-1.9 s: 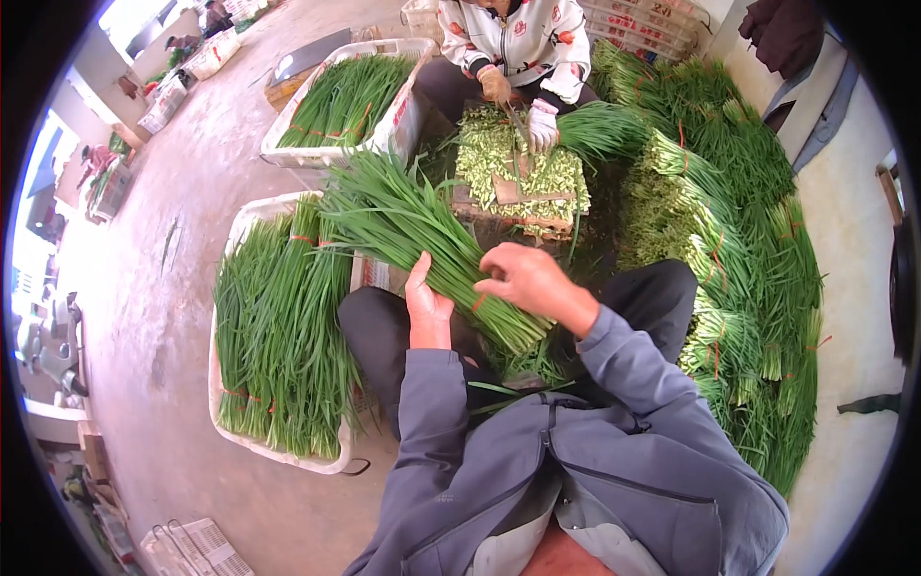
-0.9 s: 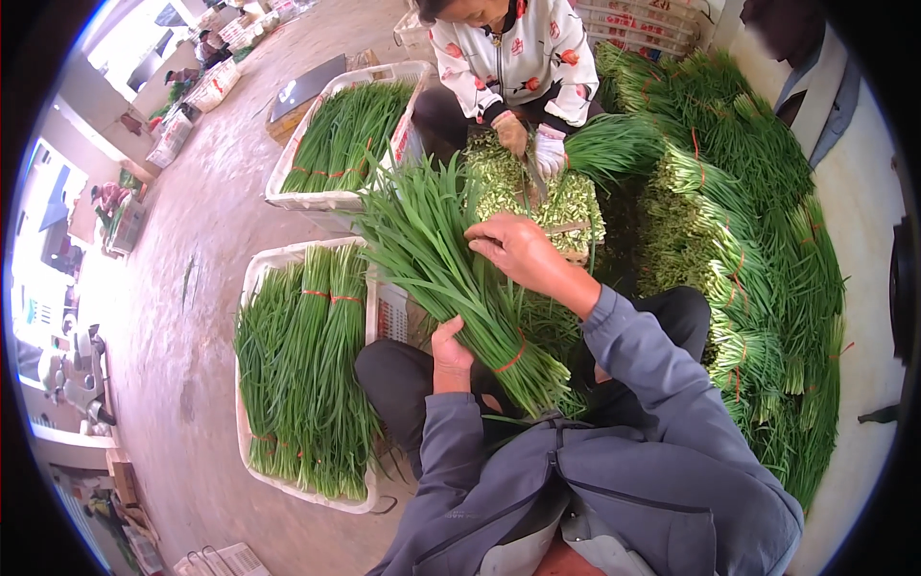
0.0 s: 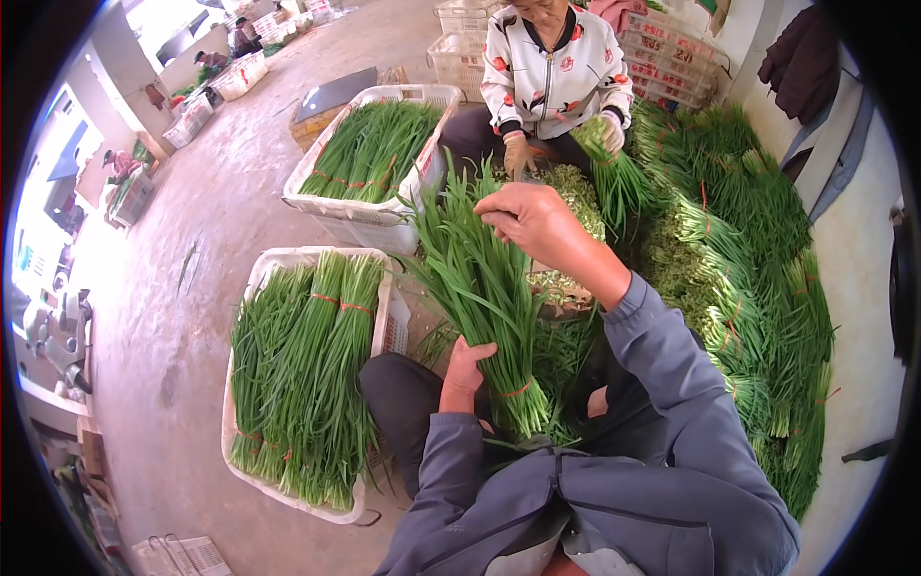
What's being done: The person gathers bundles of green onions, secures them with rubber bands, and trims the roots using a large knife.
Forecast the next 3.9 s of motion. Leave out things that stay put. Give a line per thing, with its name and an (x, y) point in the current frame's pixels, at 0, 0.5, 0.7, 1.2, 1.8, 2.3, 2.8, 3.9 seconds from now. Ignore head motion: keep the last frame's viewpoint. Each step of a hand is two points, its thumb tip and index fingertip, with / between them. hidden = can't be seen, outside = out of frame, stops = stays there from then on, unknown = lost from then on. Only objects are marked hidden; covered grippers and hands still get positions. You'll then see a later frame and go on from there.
banded bundle of green onions: (489, 307) (493, 305) (493, 305) (494, 306) (504, 305) (500, 305) (529, 312) (502, 256)
right hand: (489, 219)/(479, 212) (498, 233)/(493, 228) (503, 233)/(495, 228) (506, 236)/(501, 231) (509, 231)/(500, 228) (506, 254)/(500, 258) (429, 261)/(442, 268) (579, 227)/(552, 180)

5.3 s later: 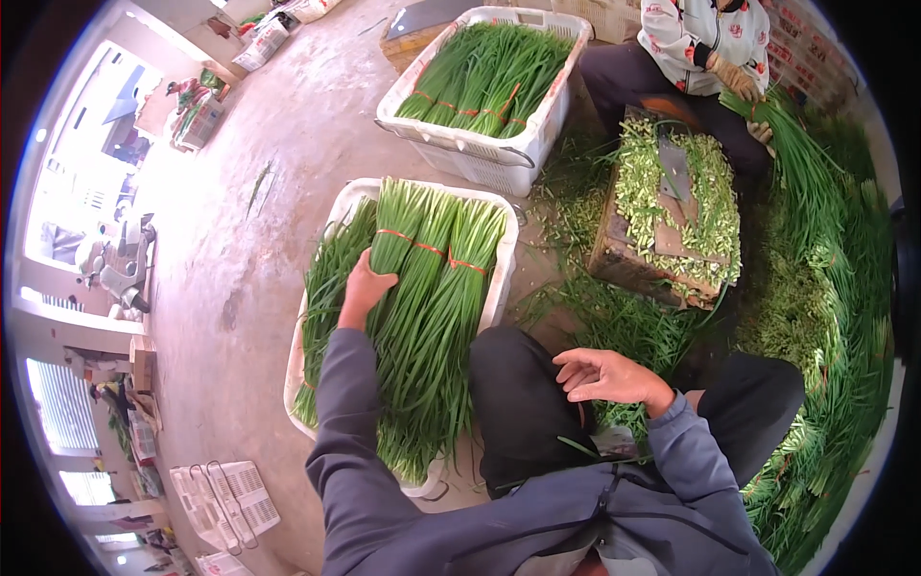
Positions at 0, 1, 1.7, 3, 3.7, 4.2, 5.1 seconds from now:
banded bundle of green onions: (391, 281) (368, 296) stops
left hand: (393, 277)/(374, 250) (480, 380)/(475, 356) (454, 392)/(455, 368) (338, 425)/(352, 432) (370, 409)/(372, 404) (376, 405)/(376, 402) (361, 388)/(366, 386)
right hand: (569, 399)/(554, 364) (470, 362)/(456, 342) (419, 369)/(417, 359) (432, 428)/(418, 418) (391, 407)/(397, 407) (377, 389)/(365, 381) (442, 478)/(447, 476)

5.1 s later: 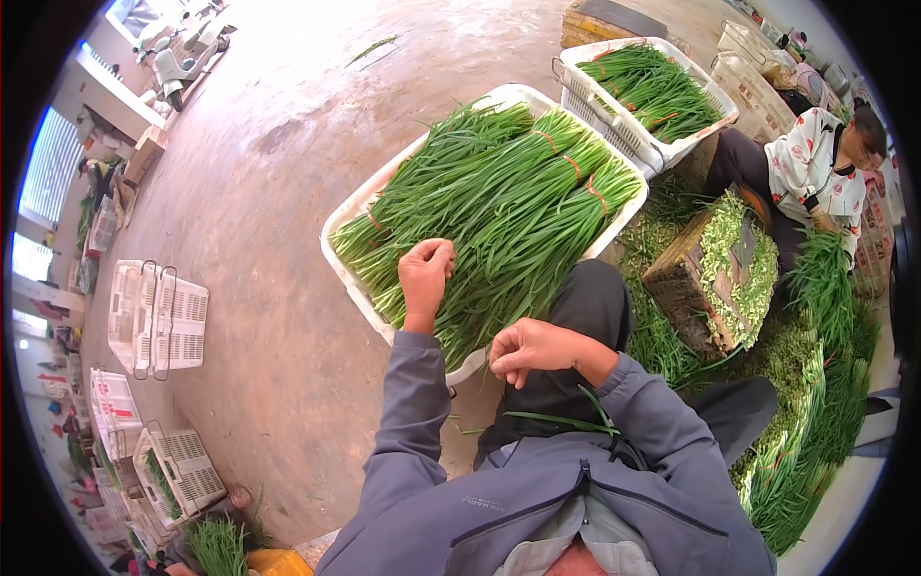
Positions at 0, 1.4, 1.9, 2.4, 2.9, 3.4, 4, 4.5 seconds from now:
left hand: (447, 245)/(450, 246) (564, 288)/(570, 263) (527, 288)/(529, 263) (498, 299)/(514, 279) (710, 283)/(729, 260) (688, 331)/(706, 318) (655, 263)/(663, 246) (683, 275)/(692, 250)
right hand: (496, 368)/(495, 370) (557, 421)/(541, 403) (669, 466)/(666, 440) (702, 514)/(694, 502) outside (642, 553)/(632, 558) outside outside

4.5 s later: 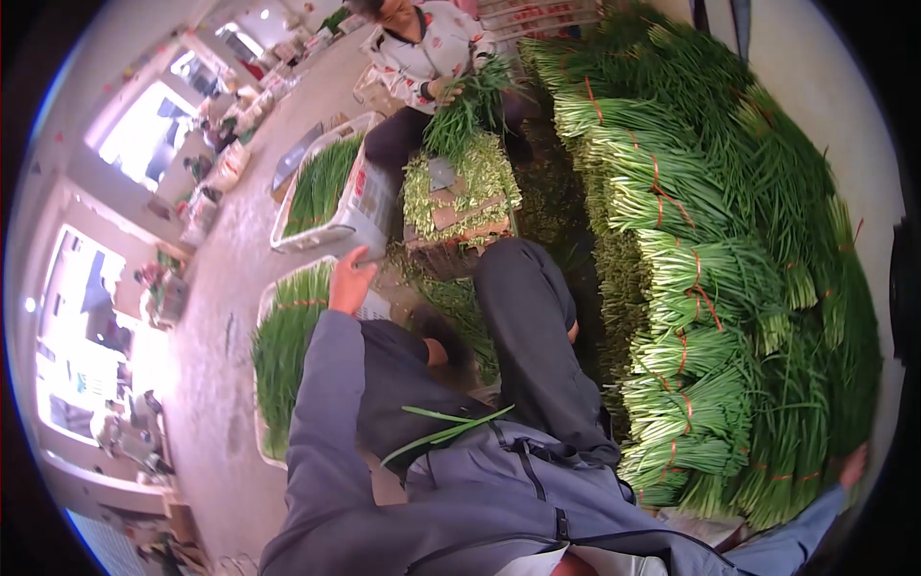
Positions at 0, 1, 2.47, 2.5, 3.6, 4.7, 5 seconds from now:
banded bundle of green onions: (852, 396) (326, 248) (329, 259) (326, 255) (325, 245) (372, 232) (372, 233)
large steel cleaver: (440, 173) (440, 173) (440, 173) (440, 173) (419, 214) (440, 199) (437, 204)
left hand: (342, 293)/(333, 274) (380, 288)/(338, 226) (379, 281)/(359, 263) (375, 280)/(352, 263) (347, 281)/(321, 274) (433, 233)/(414, 214) (432, 231)/(415, 213)
right hand: (833, 444)/(863, 416) (407, 227)/(387, 249) (367, 308)/(372, 246) (367, 310)/(368, 246) (407, 180)/(409, 180) (455, 217)/(463, 210) (451, 221)/(460, 215)

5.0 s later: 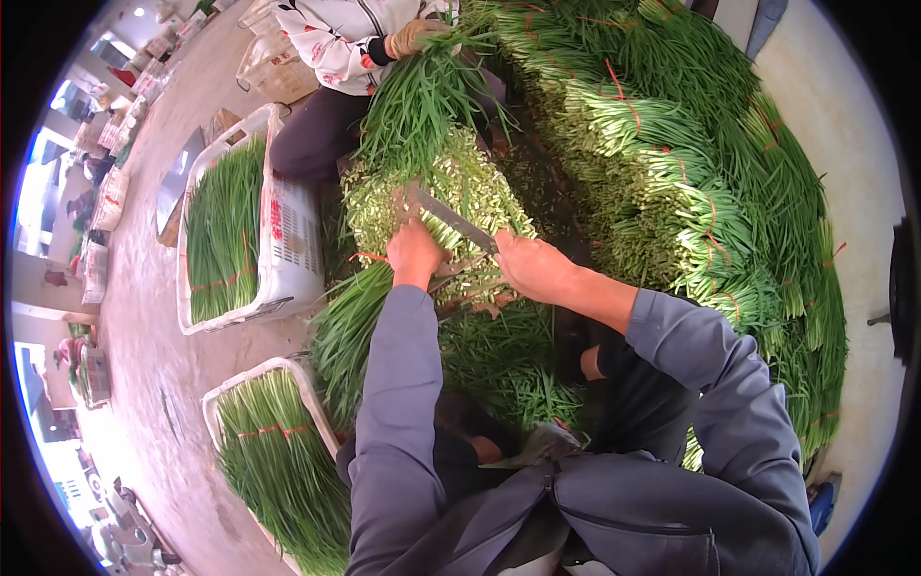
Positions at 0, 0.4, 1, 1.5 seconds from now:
banded bundle of green onions: (377, 288) (374, 291) (374, 291) (359, 303)
large steel cleaver: (456, 222) (447, 223) (443, 231) (433, 213)
right hand: (498, 260)/(510, 251) (482, 251)/(487, 246) (479, 260)/(478, 251) (480, 224)/(482, 213)

